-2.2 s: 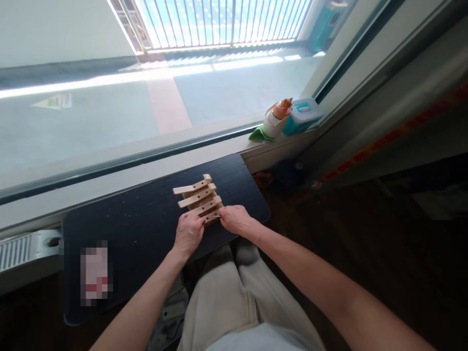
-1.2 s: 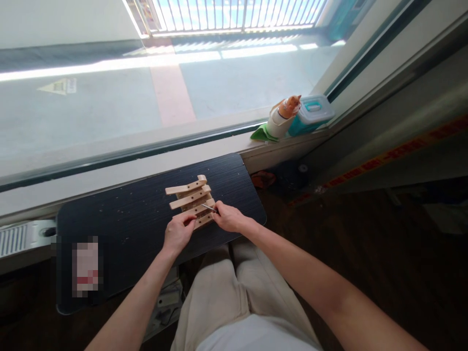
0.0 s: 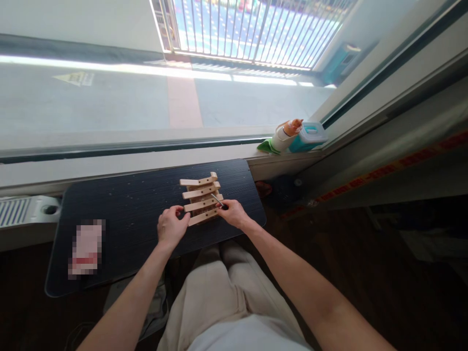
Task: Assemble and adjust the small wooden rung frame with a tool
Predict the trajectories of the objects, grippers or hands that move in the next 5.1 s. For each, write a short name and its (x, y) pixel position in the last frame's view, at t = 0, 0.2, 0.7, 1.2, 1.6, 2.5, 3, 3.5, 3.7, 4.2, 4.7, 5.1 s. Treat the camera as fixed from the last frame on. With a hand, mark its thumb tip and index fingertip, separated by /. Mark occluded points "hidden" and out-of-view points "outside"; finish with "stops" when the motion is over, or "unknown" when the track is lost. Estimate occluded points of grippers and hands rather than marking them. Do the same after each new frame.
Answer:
small black-handled screwdriver: (219, 201) (222, 205) (207, 210) (206, 211) (203, 212) (205, 210) (208, 207) (211, 208) (212, 208) (212, 211) hidden hidden
left hand: (191, 213)/(185, 210) (194, 220)/(188, 221) (195, 221)/(194, 217) (195, 222)/(195, 217) (196, 221)/(196, 216) (199, 219)/(201, 216) (202, 213)/(207, 215) (205, 215)/(208, 216) stops
right hand: (219, 210)/(216, 208) (219, 212)/(218, 211) (210, 214)/(209, 214) (208, 215)/(208, 215) (207, 216)/(208, 216) (205, 215)/(206, 216) (205, 213)/(206, 215) (208, 213)/(208, 215) (208, 213)/(209, 214) (211, 216)/(209, 219) (214, 218)/(213, 220) (213, 217)/(213, 221)

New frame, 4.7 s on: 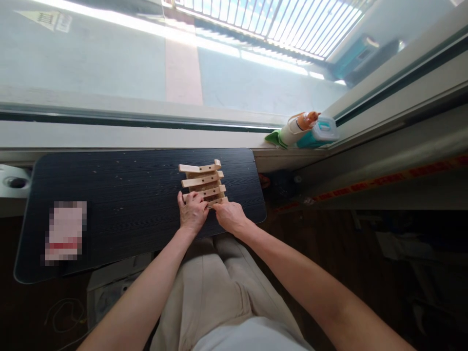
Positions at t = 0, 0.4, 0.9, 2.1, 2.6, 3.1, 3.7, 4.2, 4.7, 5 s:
left hand: (208, 207)/(210, 207) (208, 206)/(210, 208) (208, 206)/(210, 207) (201, 210)/(205, 207) (201, 209)/(205, 210) (201, 209)/(206, 210) (198, 209)/(198, 207) (195, 214)/(199, 214) (206, 211)/(207, 207) (209, 208)/(210, 205)
right hand: (218, 211)/(214, 213) (216, 210)/(215, 214) (212, 208)/(211, 208) (214, 206)/(214, 210) (213, 205)/(215, 207) (207, 203)/(210, 206) (212, 203)/(212, 205) stops

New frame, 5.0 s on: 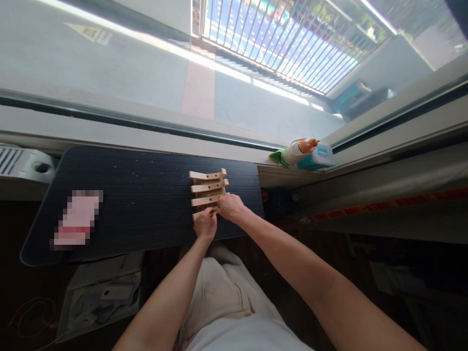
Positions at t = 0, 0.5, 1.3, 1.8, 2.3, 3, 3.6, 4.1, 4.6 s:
left hand: (214, 212)/(215, 210) (213, 211)/(214, 211) (213, 211)/(214, 211) (212, 213)/(214, 211) (213, 212)/(213, 211) (212, 213)/(211, 212) (207, 219)/(208, 212) (203, 217)/(206, 215) (210, 212)/(210, 214)

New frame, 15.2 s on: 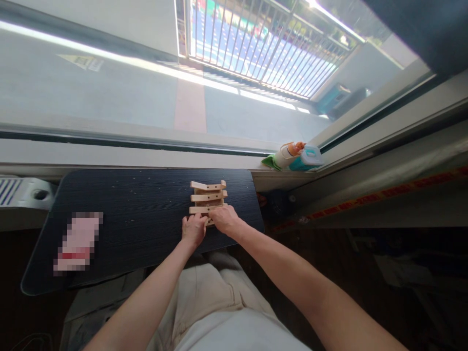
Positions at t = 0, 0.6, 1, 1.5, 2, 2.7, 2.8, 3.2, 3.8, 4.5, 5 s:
right hand: (212, 218)/(213, 221) (211, 219)/(212, 222) (214, 220)/(217, 220) (220, 216)/(221, 218) (212, 209)/(211, 211) (209, 209)/(211, 209) (209, 209)/(211, 209) (211, 205)/(213, 206) (227, 218)/(226, 218) (220, 217)/(220, 219) (218, 214)/(218, 216)

